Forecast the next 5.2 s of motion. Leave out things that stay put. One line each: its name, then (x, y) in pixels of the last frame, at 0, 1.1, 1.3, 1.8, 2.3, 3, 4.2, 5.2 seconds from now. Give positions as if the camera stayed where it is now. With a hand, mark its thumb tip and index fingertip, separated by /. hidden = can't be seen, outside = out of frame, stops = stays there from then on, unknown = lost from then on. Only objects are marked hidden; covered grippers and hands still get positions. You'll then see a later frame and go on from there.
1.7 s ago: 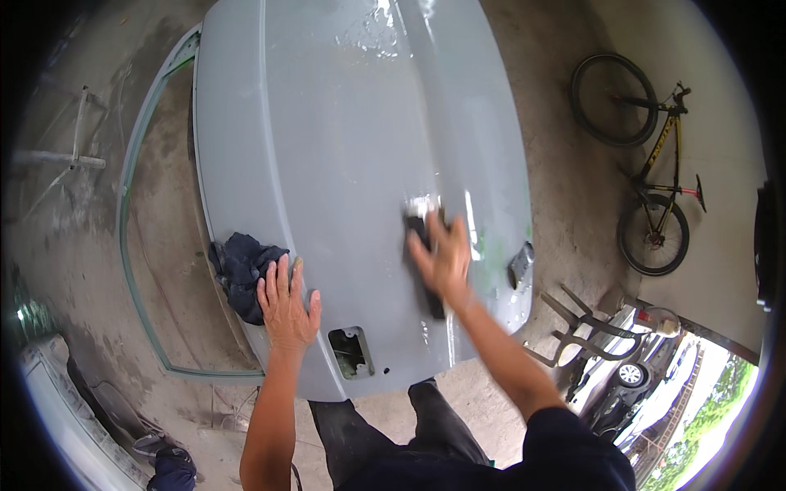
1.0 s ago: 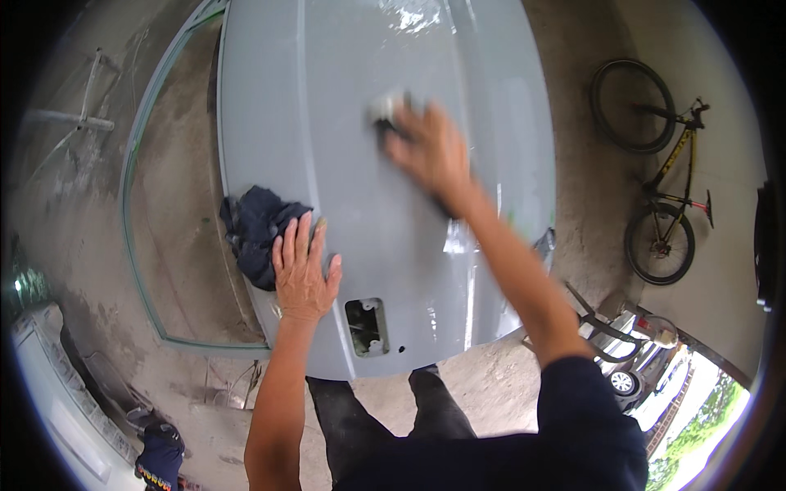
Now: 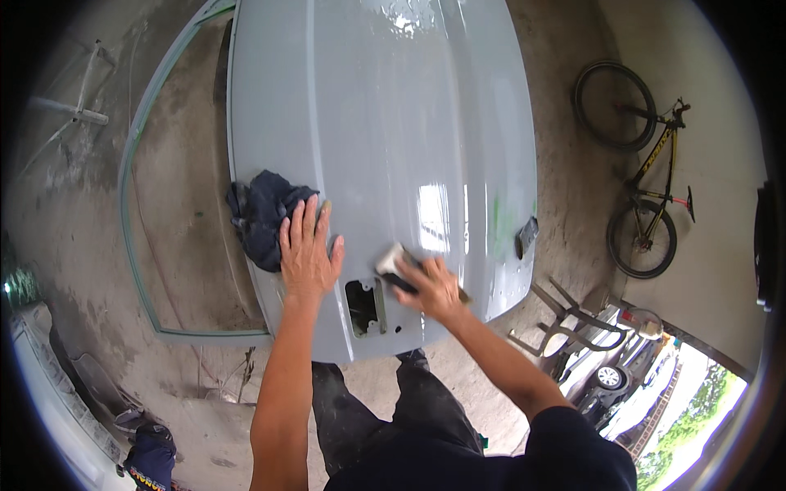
long black and white sanding block: (420, 277) (418, 364) (468, 357) (477, 384) (472, 385) (408, 336) (403, 329) (416, 340)
left hand: (338, 239)/(326, 203) (344, 225)/(329, 193) (405, 220)/(389, 187) (428, 261)/(406, 232) (425, 342)/(409, 320) (404, 326)/(395, 312) (407, 323)/(407, 306) (424, 327)/(417, 306)
right hand: (391, 273)/(391, 241) (395, 373)/(387, 352) (448, 362)/(457, 340) (464, 377)/(476, 355) (463, 375)/(475, 351) (423, 367)/(427, 339) (476, 263)/(490, 232) (479, 262)/(492, 232)

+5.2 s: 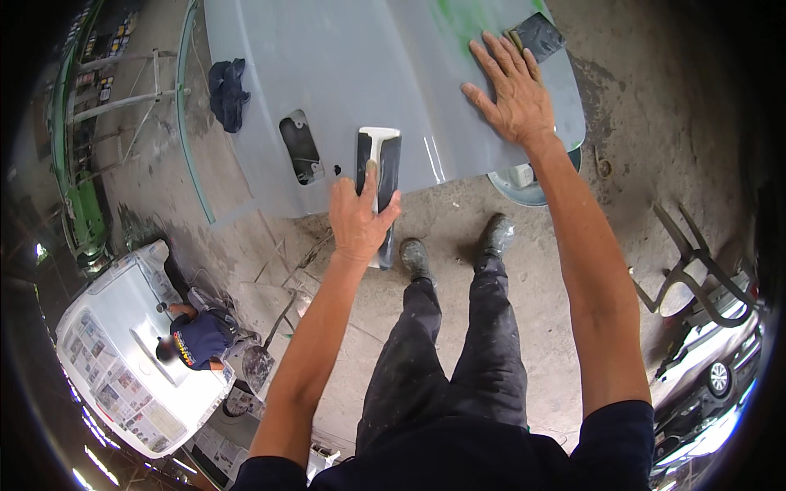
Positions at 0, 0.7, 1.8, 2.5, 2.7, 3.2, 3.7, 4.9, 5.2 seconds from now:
long black and white sanding block: (377, 194) (331, 99) (336, 102) (362, 70) (413, 190) (408, 176) (326, 24) (386, 177) (331, 24)
left hand: (394, 178)/(368, 145) (350, 86)/(323, 62) (354, 107)/(332, 80) (386, 62)/(353, 38) (431, 180)/(414, 140) (417, 159)/(404, 113) (348, 31)/(340, 3) (404, 164)/(395, 144) (369, 31)/(357, 14)

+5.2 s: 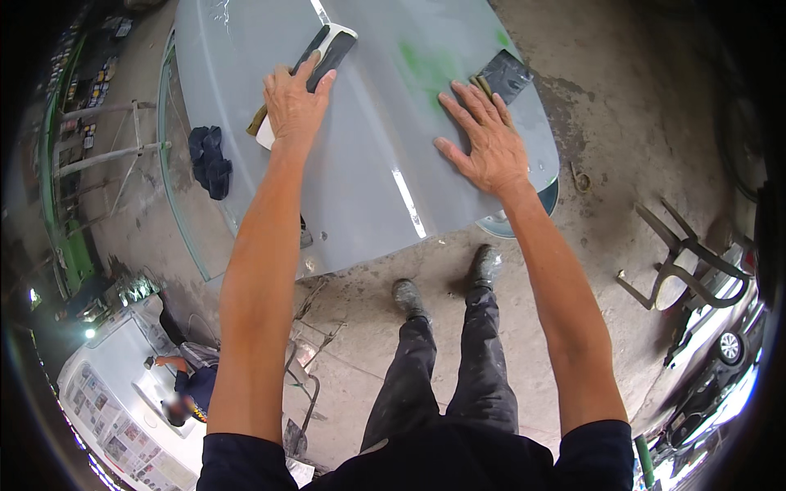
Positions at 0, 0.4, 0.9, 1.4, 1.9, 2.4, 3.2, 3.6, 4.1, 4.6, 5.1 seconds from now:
long black and white sanding block: (302, 86) (332, 140) (369, 209) (346, 368) (357, 391) (339, 384) (347, 348) (437, 308) (498, 249) (527, 294) (514, 301)
dark blue rag: (209, 161) (209, 161) (209, 161) (209, 161) (209, 161) (209, 161) (209, 161) (209, 161) (197, 139) (225, 177) (287, 19)
left hand: (340, 90)/(327, 73) (361, 139)/(340, 117) (391, 216)/(382, 190) (366, 371)/(352, 357) (373, 390)/(356, 378) (355, 383)/(337, 371) (336, 352)/(326, 332) (272, 249)/(255, 236) (206, 141)/(194, 135) (230, 188)/(210, 175) (298, 39)/(297, 18)
right hand: (439, 142)/(444, 95) (437, 140)/(442, 97) (441, 137)/(442, 95) (364, 162)/(369, 113) (293, 155)/(300, 101) (339, 240)/(343, 189) (358, 357)/(366, 324) (441, 312)/(446, 293) (511, 250)/(493, 246) (534, 303)/(527, 270) (519, 320)/(519, 278)

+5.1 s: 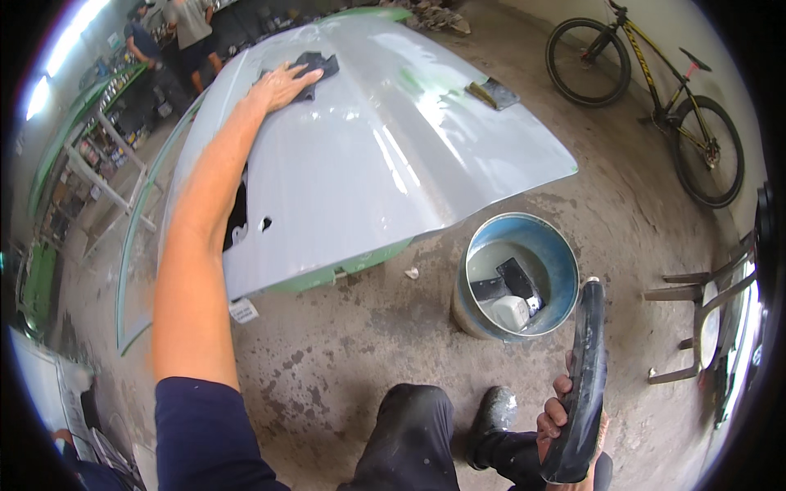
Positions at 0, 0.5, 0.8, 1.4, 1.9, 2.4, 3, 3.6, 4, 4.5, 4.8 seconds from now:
long black and white sanding block: (582, 383) (577, 374) (568, 381) (562, 383) (553, 351) (520, 345) (510, 343) (489, 429) (523, 433) stops
dark blue rag: (307, 74) (327, 124) (339, 202) (178, 232) (186, 212) (185, 213) (186, 211) (189, 190) stops
left hand: (311, 88)/(315, 77) (330, 133)/(316, 107) (333, 229)/(322, 187) (154, 250)/(150, 227) (220, 213)/(205, 189) (221, 218)/(206, 191) (219, 220)/(203, 194) (192, 219)/(182, 191) (184, 220)/(173, 194) stops
right hand: (606, 394)/(574, 355) (604, 380)/(568, 346) (594, 383)/(557, 353) (578, 385)/(554, 366) (574, 339)/(542, 320) (542, 331)/(506, 318) (540, 330)/(535, 301) (530, 401)/(491, 401) (544, 431)/(518, 428) (541, 435)/(513, 436) (538, 435)/(512, 435)

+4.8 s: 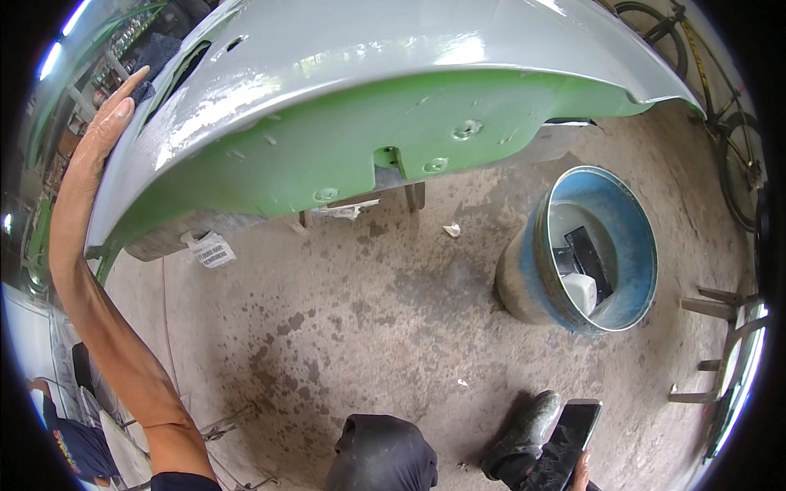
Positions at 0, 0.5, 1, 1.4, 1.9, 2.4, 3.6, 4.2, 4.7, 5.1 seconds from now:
long black and white sanding block: (562, 452) (563, 450) (589, 449) (665, 427) (605, 242) hidden (637, 283) (632, 293) (633, 289) (639, 276)
dark blue rag: (155, 61) (155, 59) (138, 86) (132, 117) (130, 126) (134, 119) (138, 119) (139, 116) stops
left hand: (123, 99)/(133, 77) (125, 101)/(138, 77) (138, 113)/(143, 94) (144, 126)/(145, 118) (155, 129)/(153, 111) (153, 131)/(152, 118) (167, 124)/(163, 106) (161, 126)/(161, 108) stops
right hand: (587, 456)/(554, 452) (578, 459)/(561, 451) (621, 447)/(589, 438) (722, 377)/(668, 370) (587, 230)/(597, 197) (544, 265)/(541, 249) (616, 294)/(615, 247) (612, 309)/(611, 266) (611, 305)/(606, 261) (617, 295)/(609, 249)

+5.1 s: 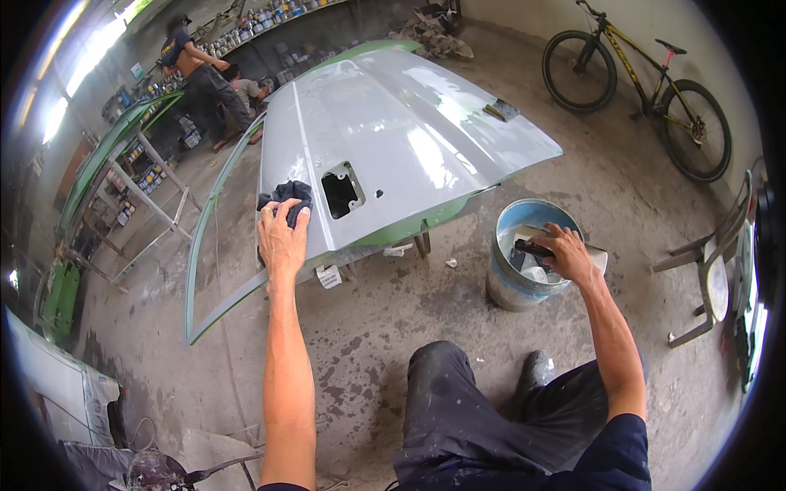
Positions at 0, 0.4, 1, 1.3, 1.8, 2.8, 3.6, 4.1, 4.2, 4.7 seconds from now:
long black and white sanding block: (558, 249) (556, 251) (551, 236) (553, 235) (558, 232) (583, 230) (609, 198) (573, 206) (564, 216) (565, 233)
dark blue rag: (285, 203) (285, 203) (285, 204) (282, 208) (314, 239) (544, 165) (527, 252) (511, 275) (514, 259) hidden
left hand: (305, 212)/(296, 203) (306, 213)/(297, 203) (302, 213)/(292, 203) (295, 212)/(286, 209) (339, 249)/(329, 240) (558, 156)/(544, 157) (543, 263)/(537, 247) (528, 281)/(522, 275) (533, 271)/(527, 268) (509, 130)/(495, 118)
right hand: (549, 264)/(533, 241) (547, 266)/(530, 242) (545, 244)/(537, 218) (546, 244)/(539, 218) (546, 242)/(541, 215) (578, 230)/(574, 206) (607, 173)/(617, 164) (569, 188)/(575, 184) (565, 198)/(569, 200) (563, 208)/(566, 225)

